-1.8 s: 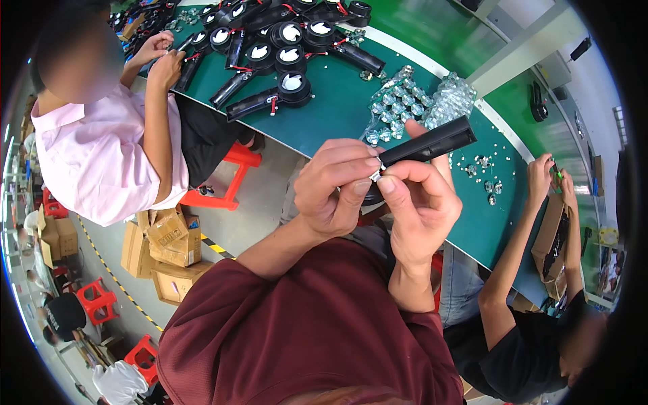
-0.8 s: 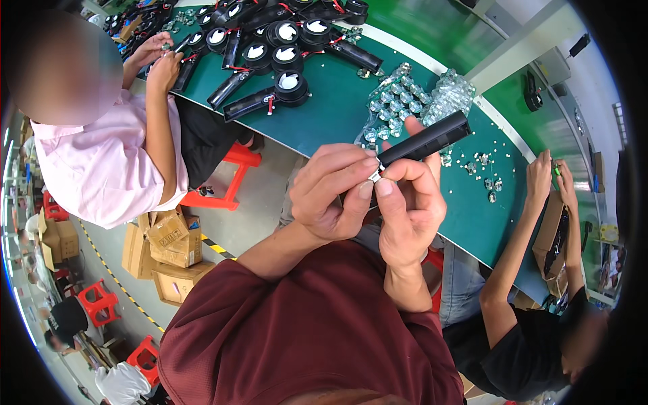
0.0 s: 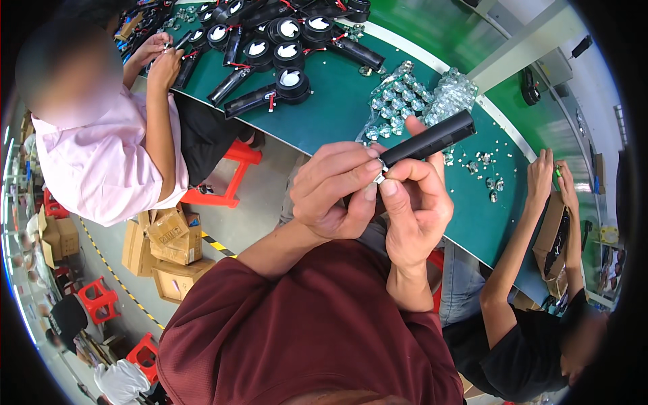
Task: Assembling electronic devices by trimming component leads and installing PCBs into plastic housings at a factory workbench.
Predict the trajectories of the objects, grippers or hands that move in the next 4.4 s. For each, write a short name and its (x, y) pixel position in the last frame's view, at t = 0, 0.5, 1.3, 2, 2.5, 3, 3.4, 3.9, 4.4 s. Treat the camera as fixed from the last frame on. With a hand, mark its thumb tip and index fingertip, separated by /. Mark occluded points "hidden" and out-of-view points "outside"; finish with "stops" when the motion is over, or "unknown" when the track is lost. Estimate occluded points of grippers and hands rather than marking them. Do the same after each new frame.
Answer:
black handheld fan housing with red wires: (404, 152) (406, 153) (419, 157) (428, 167) (428, 174) (432, 169) (430, 166) (428, 170) (432, 154)
small green circuit board: (381, 173) (382, 175) (392, 175) (397, 178) (395, 182) (393, 177) (394, 175) (392, 182) (393, 165)
left hand: (371, 177)/(376, 162) (374, 180)/(378, 165) (385, 185)/(388, 166) (383, 186)/(392, 169) (377, 192)/(386, 173) (375, 183)/(383, 166) (381, 183)/(388, 169) (378, 191)/(386, 174) (380, 180)/(387, 160)
right hand: (385, 180)/(388, 177) (385, 181)/(391, 177) (390, 183)/(403, 179) (395, 189)/(411, 184) (397, 195)/(420, 195) (401, 189)/(426, 178) (398, 193)/(431, 179) (395, 200)/(433, 184) (399, 182)/(440, 169)

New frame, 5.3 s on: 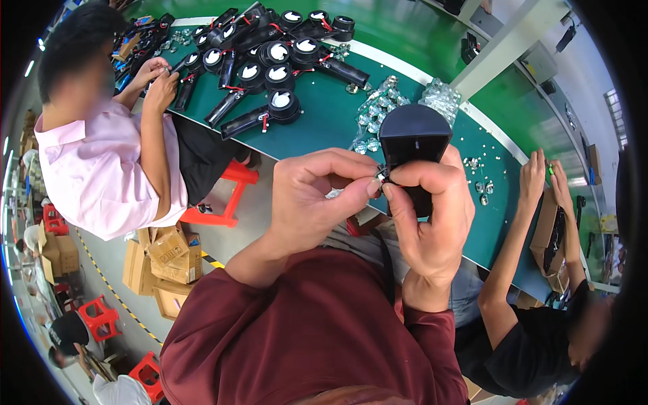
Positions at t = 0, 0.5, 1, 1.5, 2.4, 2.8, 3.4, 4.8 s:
black handheld fan housing with red wires: (413, 158) (410, 159) (416, 175) (415, 180) (439, 195) (442, 203) (440, 209) (424, 171)
small green circuit board: (383, 174) (383, 173) (393, 192) (398, 196) (404, 200) (404, 210) (404, 211) (398, 188)
left hand: (370, 186)/(375, 173) (370, 181)/(374, 172) (385, 187)/(384, 183) (391, 198)/(392, 192) (384, 209)/(393, 196) (396, 214)/(392, 201) (397, 217)/(391, 207) (382, 196)/(386, 183)
right hand: (392, 178)/(400, 170) (391, 178)/(403, 170) (416, 175)/(424, 142) (425, 178)/(430, 149) (405, 215)/(439, 157) (401, 223)/(444, 165) (391, 230)/(443, 175) (398, 199)/(422, 133)

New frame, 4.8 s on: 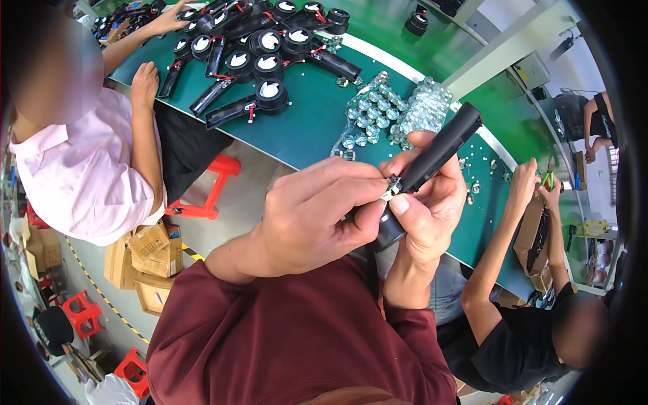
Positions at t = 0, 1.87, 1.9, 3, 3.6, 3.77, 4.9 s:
black handheld fan housing with red wires: (418, 172) (418, 186) (418, 186) (420, 203) (416, 201) (418, 198) (399, 202)
small green circuit board: (391, 187) (383, 194) (383, 194) (381, 205) (378, 204) (382, 201) (368, 198)
left hand: (374, 195)/(380, 183) (369, 204)/(366, 199) (370, 203)/(367, 197) (369, 208)/(363, 206) (369, 211)/(362, 199) (369, 211)/(363, 199) (360, 201)/(362, 189)
right hand: (391, 199)/(417, 133) (384, 209)/(415, 153) (383, 210)/(415, 153) (374, 220)/(422, 171) (371, 221)/(415, 172) (374, 220)/(420, 166) (386, 212)/(437, 173)

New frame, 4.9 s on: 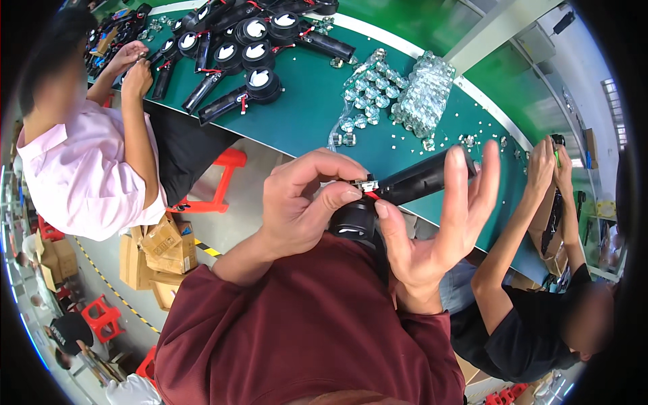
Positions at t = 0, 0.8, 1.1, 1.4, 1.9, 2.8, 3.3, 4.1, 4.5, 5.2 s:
black handheld fan housing with red wires: (398, 188) (376, 229) (367, 264) (360, 272) (359, 275) (361, 292) (357, 296) (358, 295) (358, 294) (361, 284)
small green circuit board: (364, 185) (365, 217) (350, 246) (344, 261) (342, 264) (346, 285) (347, 283) (347, 283) (348, 282) (347, 273)
left hand: (356, 189)/(358, 176) (362, 220)/(360, 206) (346, 256)/(347, 239) (339, 267)/(343, 252) (340, 271)/(341, 258) (336, 289)/(343, 277) (336, 283)/(345, 276) (337, 284)/(346, 276) (337, 284)/(345, 275) (343, 282)/(338, 267)
right hand: (385, 200)/(438, 155) (372, 226)/(380, 213) (358, 255)/(366, 246) (353, 265)/(361, 257) (352, 271)/(359, 260) (355, 287)/(362, 275) (357, 285)/(364, 275) (360, 288)/(363, 278) (362, 285)/(364, 277) (357, 281)/(362, 270)

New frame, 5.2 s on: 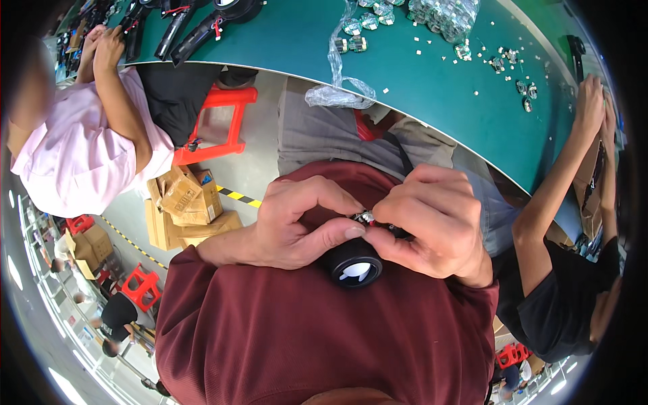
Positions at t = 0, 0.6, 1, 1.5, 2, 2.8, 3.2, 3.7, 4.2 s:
black handheld fan housing with red wires: (383, 233) (369, 243) (368, 245) (381, 227) (387, 221) (394, 220) (390, 223) (391, 217) (387, 226)
left hand: (359, 229)/(352, 210) (359, 249)/(370, 213) (361, 243)/(368, 212) (354, 235)/(364, 206) (362, 244)/(374, 209) (366, 244)/(370, 220) (363, 242)/(368, 220) (357, 238)/(365, 201) (356, 246)/(363, 214)
right hand: (377, 228)/(383, 214) (381, 224)/(386, 220) (381, 232)/(383, 222) (388, 229)/(397, 226) (372, 228)/(390, 209) (386, 211)/(391, 209) (384, 214)/(385, 215) (377, 210)/(380, 211) (375, 217)/(379, 217)

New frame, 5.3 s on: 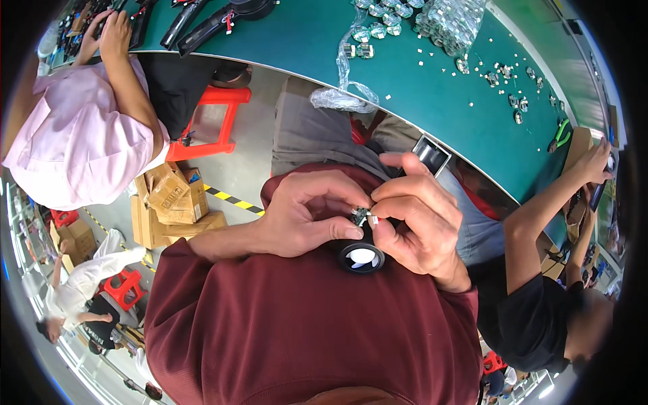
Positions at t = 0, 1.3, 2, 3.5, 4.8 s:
black handheld fan housing with red wires: (390, 219) (393, 218) (392, 222) (335, 17) outside
small green circuit board: (359, 216) (367, 216) (362, 217) (259, 106) (167, 15)
left hand: (356, 231)/(368, 205) (365, 228)/(367, 204) (359, 230)/(364, 205) (263, 119)/(260, 94) (172, 16)/(163, 14)
right hand: (374, 214)/(379, 207) (385, 210)/(386, 205) (384, 215)/(386, 211) outside outside

